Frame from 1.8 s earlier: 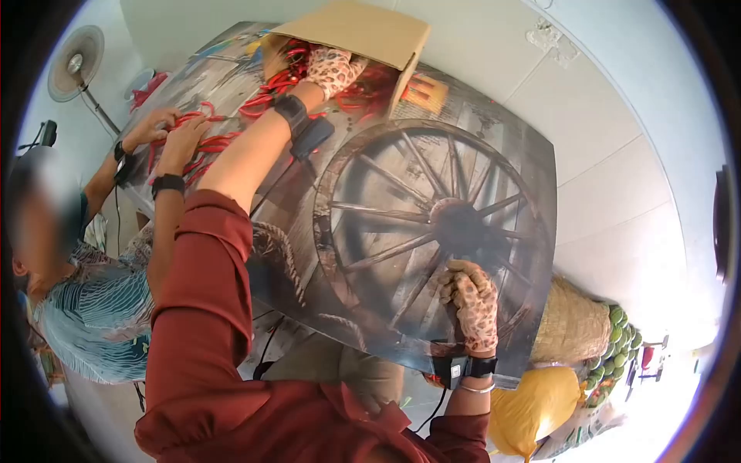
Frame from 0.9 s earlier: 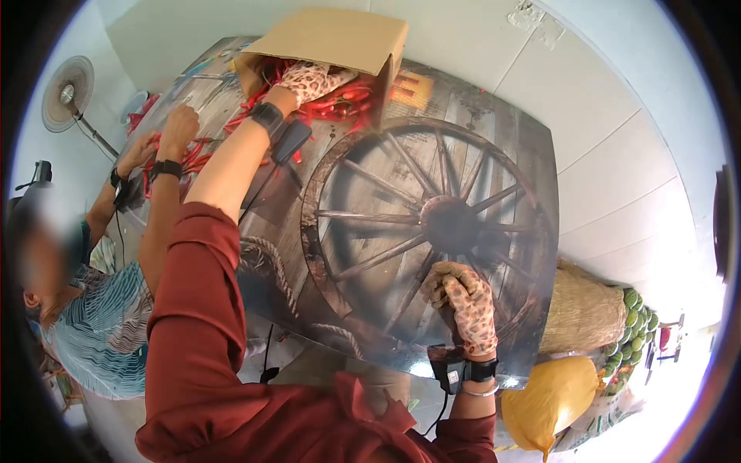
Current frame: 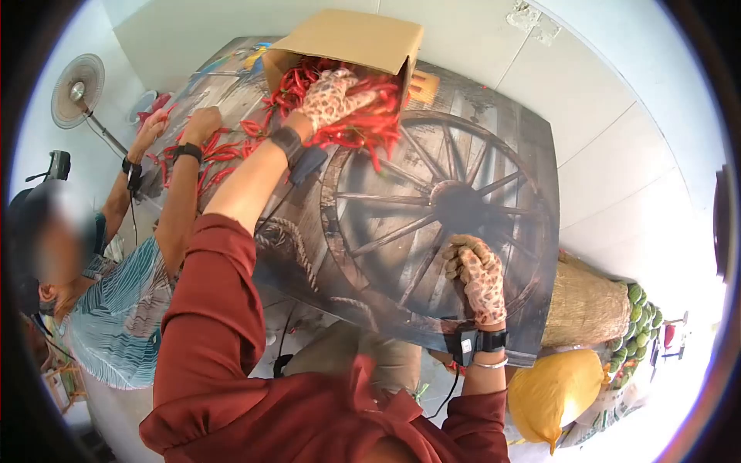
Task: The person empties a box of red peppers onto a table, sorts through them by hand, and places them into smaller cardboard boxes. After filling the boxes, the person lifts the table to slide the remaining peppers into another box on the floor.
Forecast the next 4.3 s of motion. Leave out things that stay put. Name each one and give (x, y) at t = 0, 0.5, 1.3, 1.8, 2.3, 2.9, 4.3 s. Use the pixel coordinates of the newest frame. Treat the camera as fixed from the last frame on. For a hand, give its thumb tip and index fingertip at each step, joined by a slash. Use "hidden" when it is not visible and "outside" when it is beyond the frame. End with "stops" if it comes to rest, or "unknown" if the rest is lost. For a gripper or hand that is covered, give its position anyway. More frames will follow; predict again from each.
heap of red chili peppers: (338, 112) (333, 138) (349, 147) (370, 150) (367, 154) (354, 163) (369, 160)
left hand: (370, 99)/(351, 78) (387, 161)/(378, 130) (441, 212)/(461, 177) (367, 130)/(364, 107) (360, 162)/(356, 135) (312, 180)/(325, 154) (453, 352)/(488, 325)
right hand: (464, 250)/(452, 242) (463, 252)/(451, 244) (462, 250)/(450, 243) (463, 253)/(451, 244) (464, 253)/(451, 245) (462, 253)/(452, 244) (552, 377)/(551, 365)

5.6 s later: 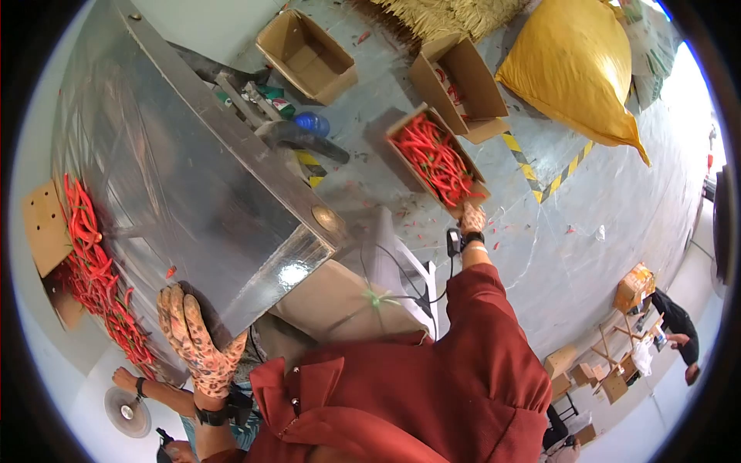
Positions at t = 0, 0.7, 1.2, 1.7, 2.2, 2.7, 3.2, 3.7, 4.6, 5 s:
small cardboard box full of red peppers: (435, 159) (478, 230) (467, 241) stops
small open brown cardboard box: (306, 56) (306, 56) (306, 56) (332, 64) (401, 157) (391, 194) (337, 249) stops
large handful of red chili peppers: hidden hidden hidden hidden hidden hidden hidden hidden (114, 298) (129, 329)
left hand: (239, 326)/(184, 292) (230, 331)/(189, 301) (239, 327)/(197, 302) (234, 331)/(195, 304) (247, 331)/(193, 290) (237, 338)/(181, 304) (209, 378)/(188, 359) (163, 358)/(153, 348) (160, 368)/(155, 360) (164, 371)/(156, 362)
right hand: (461, 213)/(463, 208) (459, 290)/(466, 294) (351, 100)/(353, 109) (363, 103)/(359, 108) (422, 204)/(422, 202) (410, 190)/(405, 193) (222, 423)/(229, 399) (129, 314)/(117, 302) (116, 301)/(101, 290) (134, 331)/(126, 326)

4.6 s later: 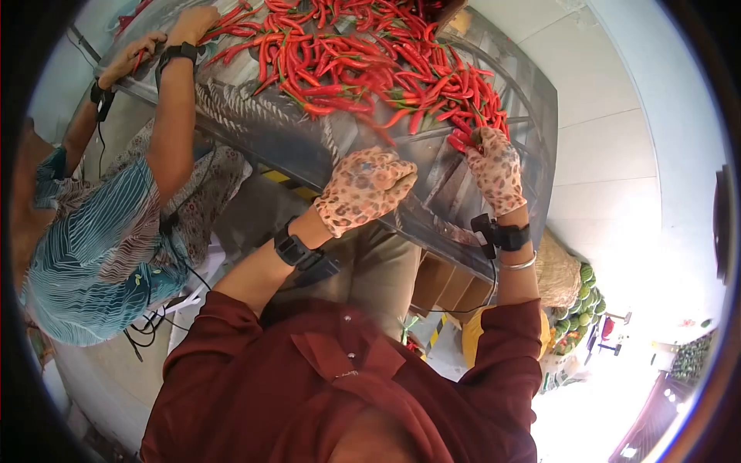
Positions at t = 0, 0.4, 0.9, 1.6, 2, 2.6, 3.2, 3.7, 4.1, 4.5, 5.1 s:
large handful of red chili peppers: (460, 140) (388, 110) (496, 92) (398, 133) (401, 143) (405, 158) (411, 158) (411, 159) (443, 158) (439, 174) (433, 168)
left hand: (408, 180)/(407, 170) (402, 184)/(407, 172) (405, 183)/(409, 169) (409, 142)/(422, 139) (411, 138)/(422, 138) (410, 133)/(427, 139) (413, 140)/(425, 138) (418, 143)/(425, 141) (450, 154)/(461, 148) (442, 148)/(445, 148) (439, 145)/(443, 145)
right hand: (467, 150)/(470, 130) (394, 122)/(388, 104) (474, 92)/(470, 87) (407, 169)/(412, 131) (492, 214)/(490, 200) (465, 155)/(473, 146) (458, 133)/(469, 117) (493, 167)/(501, 160) (451, 170)/(458, 154) (495, 193)/(493, 174) (497, 195)/(498, 184)

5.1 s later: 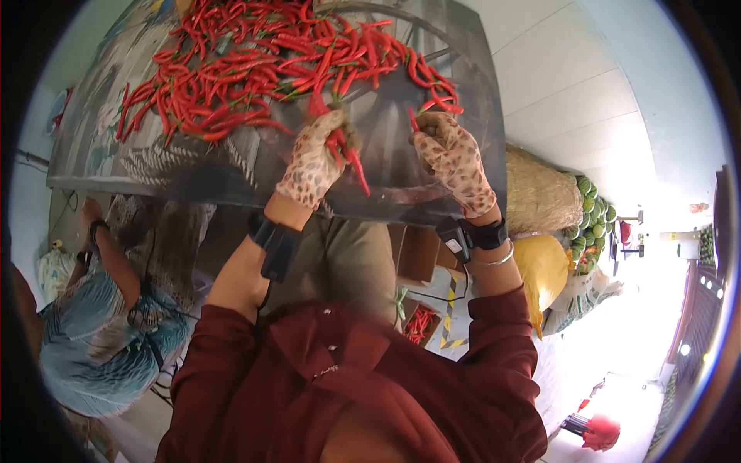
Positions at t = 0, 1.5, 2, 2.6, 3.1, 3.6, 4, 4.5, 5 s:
left hand: (335, 116)/(341, 114) (352, 123)/(360, 112) (352, 125)/(358, 112) (352, 125)/(359, 113) (356, 131)/(363, 122) (339, 119)/(350, 109) (333, 114)/(339, 110) (340, 118)/(340, 107) (330, 115)/(338, 111)
right hand: (419, 141)/(418, 129) (396, 124)/(402, 82) (439, 100)/(444, 76) (438, 115)/(448, 109) (371, 138)/(378, 121) (357, 142)/(359, 118) (382, 66)/(388, 36) (431, 106)/(420, 86) (463, 112)/(459, 101)

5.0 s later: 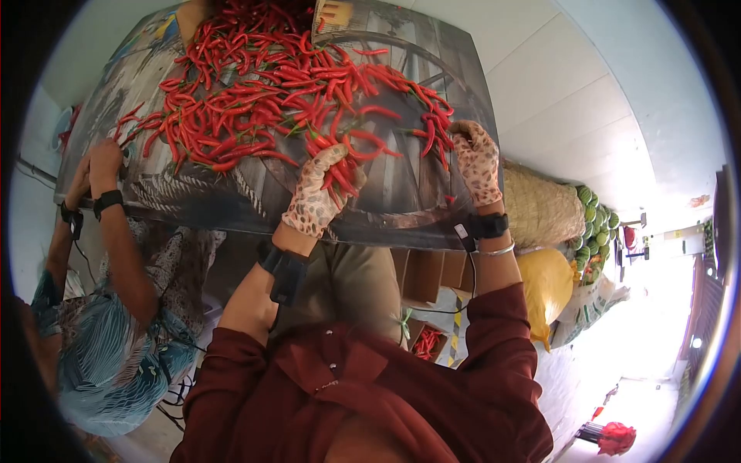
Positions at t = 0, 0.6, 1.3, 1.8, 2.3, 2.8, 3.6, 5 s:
large handful of red chili peppers: (336, 169) (335, 169) (341, 162) (346, 162) (356, 156) (346, 133) (374, 121) (433, 268)
left hand: (331, 146)/(338, 142) (334, 146)/(342, 142) (337, 145)/(342, 142) (341, 146)/(346, 139) (335, 137)/(347, 128) (326, 134)/(346, 121) (327, 127)/(349, 114) (150, 78)/(154, 72)
right hand: (458, 137)/(453, 126) (428, 140)/(446, 117) (421, 124)/(437, 111) (389, 132)/(392, 107) (353, 145)/(353, 123) (332, 166)/(342, 109) (354, 135)/(357, 108) (437, 272)/(443, 273)

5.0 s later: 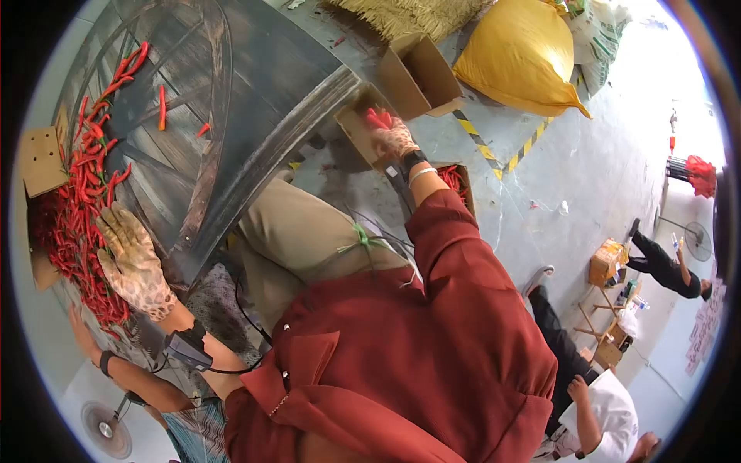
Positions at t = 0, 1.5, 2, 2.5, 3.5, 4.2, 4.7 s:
small cardboard box full of red peppers: (454, 188) (441, 199) (408, 227) stops
large handful of red chili peppers: (379, 119) (359, 136) hidden hidden hidden hidden hidden
small handful of red chili peppers: hidden hidden hidden (147, 132) (120, 87) (117, 260) (115, 257)
curved red chili pepper: hidden hidden hidden hidden hidden (150, 272) (167, 266)
left hand: (77, 312)/(75, 302) (86, 263)/(79, 236) (107, 253)/(101, 230) (107, 250)/(104, 225) (106, 251)/(103, 225) (96, 267)/(88, 240) (101, 266)/(89, 242)
right hand: (375, 130)/(387, 119) (447, 210)/(447, 206) (492, 90)/(481, 88) (147, 123)/(135, 119) (116, 99)/(123, 79) (77, 235)/(83, 222) (166, 259)/(155, 246)

